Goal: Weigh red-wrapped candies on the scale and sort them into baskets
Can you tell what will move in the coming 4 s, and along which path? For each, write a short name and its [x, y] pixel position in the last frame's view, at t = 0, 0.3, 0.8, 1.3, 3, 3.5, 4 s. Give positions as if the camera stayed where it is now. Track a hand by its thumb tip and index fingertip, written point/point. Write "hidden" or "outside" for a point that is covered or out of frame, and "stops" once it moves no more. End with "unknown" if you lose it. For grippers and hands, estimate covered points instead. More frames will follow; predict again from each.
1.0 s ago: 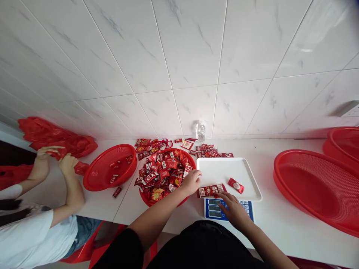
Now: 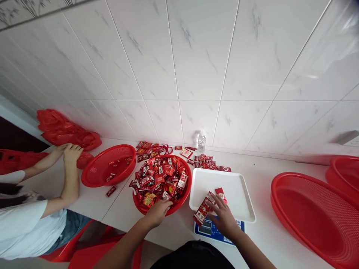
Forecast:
long dark red snack packet: [204, 208] [207, 206] [206, 200] [201, 200] stops
left hand: [170, 207]/[175, 205] [177, 214]/[178, 204] [173, 211]/[175, 206] [172, 215]/[175, 205] [173, 192]/[177, 192] [167, 201]/[171, 189] [166, 197]/[172, 188]
right hand: [210, 214]/[206, 202] [209, 218]/[202, 205] [208, 207]/[205, 199] [208, 200]/[212, 187] unknown

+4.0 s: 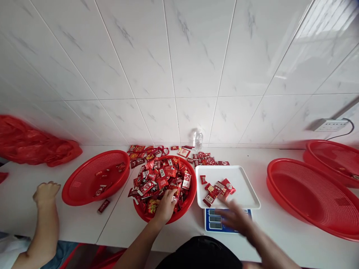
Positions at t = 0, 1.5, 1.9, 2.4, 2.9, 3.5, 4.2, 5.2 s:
long dark red snack packet: [212, 195] [206, 188] [219, 198] [229, 191] hidden hidden hidden hidden
small red candy: [203, 179] [203, 179] [203, 179] [202, 174] [208, 184] [218, 199] hidden hidden
left hand: [173, 201]/[178, 190] [193, 195]/[197, 186] [185, 196]/[189, 191] [201, 186]/[207, 181] [202, 179]/[206, 182] [219, 205]/[220, 190] [177, 196]/[177, 184] [178, 207]/[179, 205]

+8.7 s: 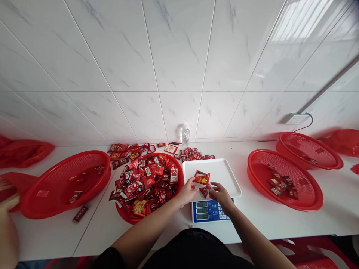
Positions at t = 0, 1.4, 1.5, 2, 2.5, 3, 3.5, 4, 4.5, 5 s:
small orange-red candy: hidden hidden hidden hidden hidden hidden hidden [178, 195] [205, 189] [196, 186]
red candy with white pattern: hidden hidden hidden hidden hidden hidden [166, 195] [169, 192] [194, 189] [186, 190]
left hand: [200, 189]/[197, 179] [165, 204]/[166, 193] [166, 205]/[167, 193] [160, 203]/[164, 198] [163, 201]/[167, 192] [170, 198]/[169, 186] [164, 202]/[169, 190] [175, 200]/[175, 185] [197, 194]/[194, 180] [191, 198]/[187, 180]
right hand: [209, 189]/[209, 183] [188, 201]/[185, 192] [191, 198]/[189, 191] [200, 204]/[197, 197] [198, 220]/[193, 215] [199, 219]/[194, 214] [198, 217]/[192, 212] [188, 204]/[186, 196] [208, 190]/[209, 183] [206, 189]/[205, 181]

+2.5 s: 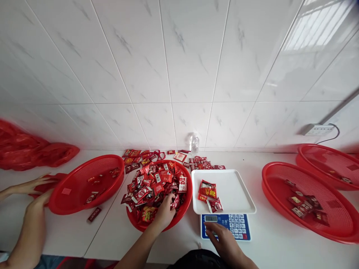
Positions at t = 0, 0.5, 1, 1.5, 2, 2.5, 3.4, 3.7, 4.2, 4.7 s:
small orange-red candy: hidden hidden hidden [188, 202] [216, 199] [206, 194] stops
red candy with white pattern: hidden hidden [175, 201] [179, 198] [203, 198] [195, 198] [202, 240] [203, 235] [205, 226] [203, 206]
left hand: [172, 208]/[176, 199] [179, 206]/[178, 193] [174, 209]/[179, 197] [184, 208]/[185, 192] [207, 204]/[205, 188] [201, 207]/[197, 188] [204, 233]/[204, 234] unknown
right hand: [208, 232]/[202, 226] [209, 231]/[204, 225] [208, 229]/[202, 223] [198, 213]/[195, 205] [219, 200]/[219, 194] [217, 200]/[216, 191] [215, 216]/[212, 212] [216, 214]/[213, 207] [210, 227]/[206, 221] [204, 211]/[204, 192]

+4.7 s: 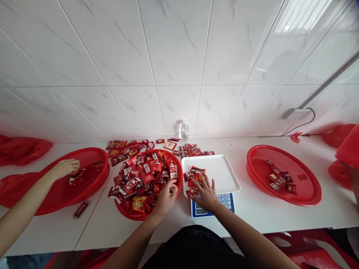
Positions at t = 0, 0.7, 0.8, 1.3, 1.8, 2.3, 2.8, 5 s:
red and yellow snack packet: [197, 173] [194, 176] [194, 177] [205, 176] [205, 188] [205, 205] [202, 220] hidden
dark red packet with white edge: hidden hidden hidden [211, 188] [215, 202] [220, 220] [218, 233] hidden
small orange-red candy: [194, 182] [194, 182] [194, 182] [194, 182] [201, 178] hidden hidden hidden
left hand: [177, 189]/[178, 182] [176, 197]/[178, 195] [176, 196]/[178, 195] [189, 192]/[194, 189] [201, 180]/[203, 180] [203, 193]/[203, 192] [197, 207]/[196, 205] [169, 200]/[167, 188]
right hand: [193, 197]/[193, 179] [191, 181]/[190, 176] [192, 178]/[192, 174] [210, 169]/[206, 174] unknown

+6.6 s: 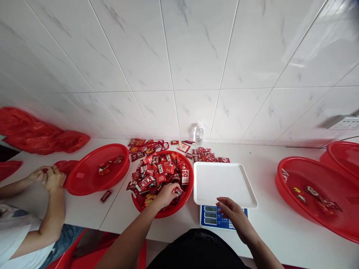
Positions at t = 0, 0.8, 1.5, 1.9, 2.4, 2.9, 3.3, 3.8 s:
red candy with white pattern: [178, 191] [206, 193] stops
white and red candy packet: hidden hidden [182, 189] [191, 189] [210, 189] stops
left hand: [177, 194]/[181, 190] [197, 179]/[199, 173] [182, 191]/[184, 190] [193, 186]/[193, 184] [176, 191]/[182, 178] [176, 192]/[180, 189] [181, 194]/[184, 185] [169, 185]/[178, 177]
right hand: [220, 202]/[217, 200] [221, 202]/[217, 201] [222, 205]/[219, 203] [217, 206]/[214, 203] [220, 210]/[218, 208] [217, 209]/[214, 208] stops

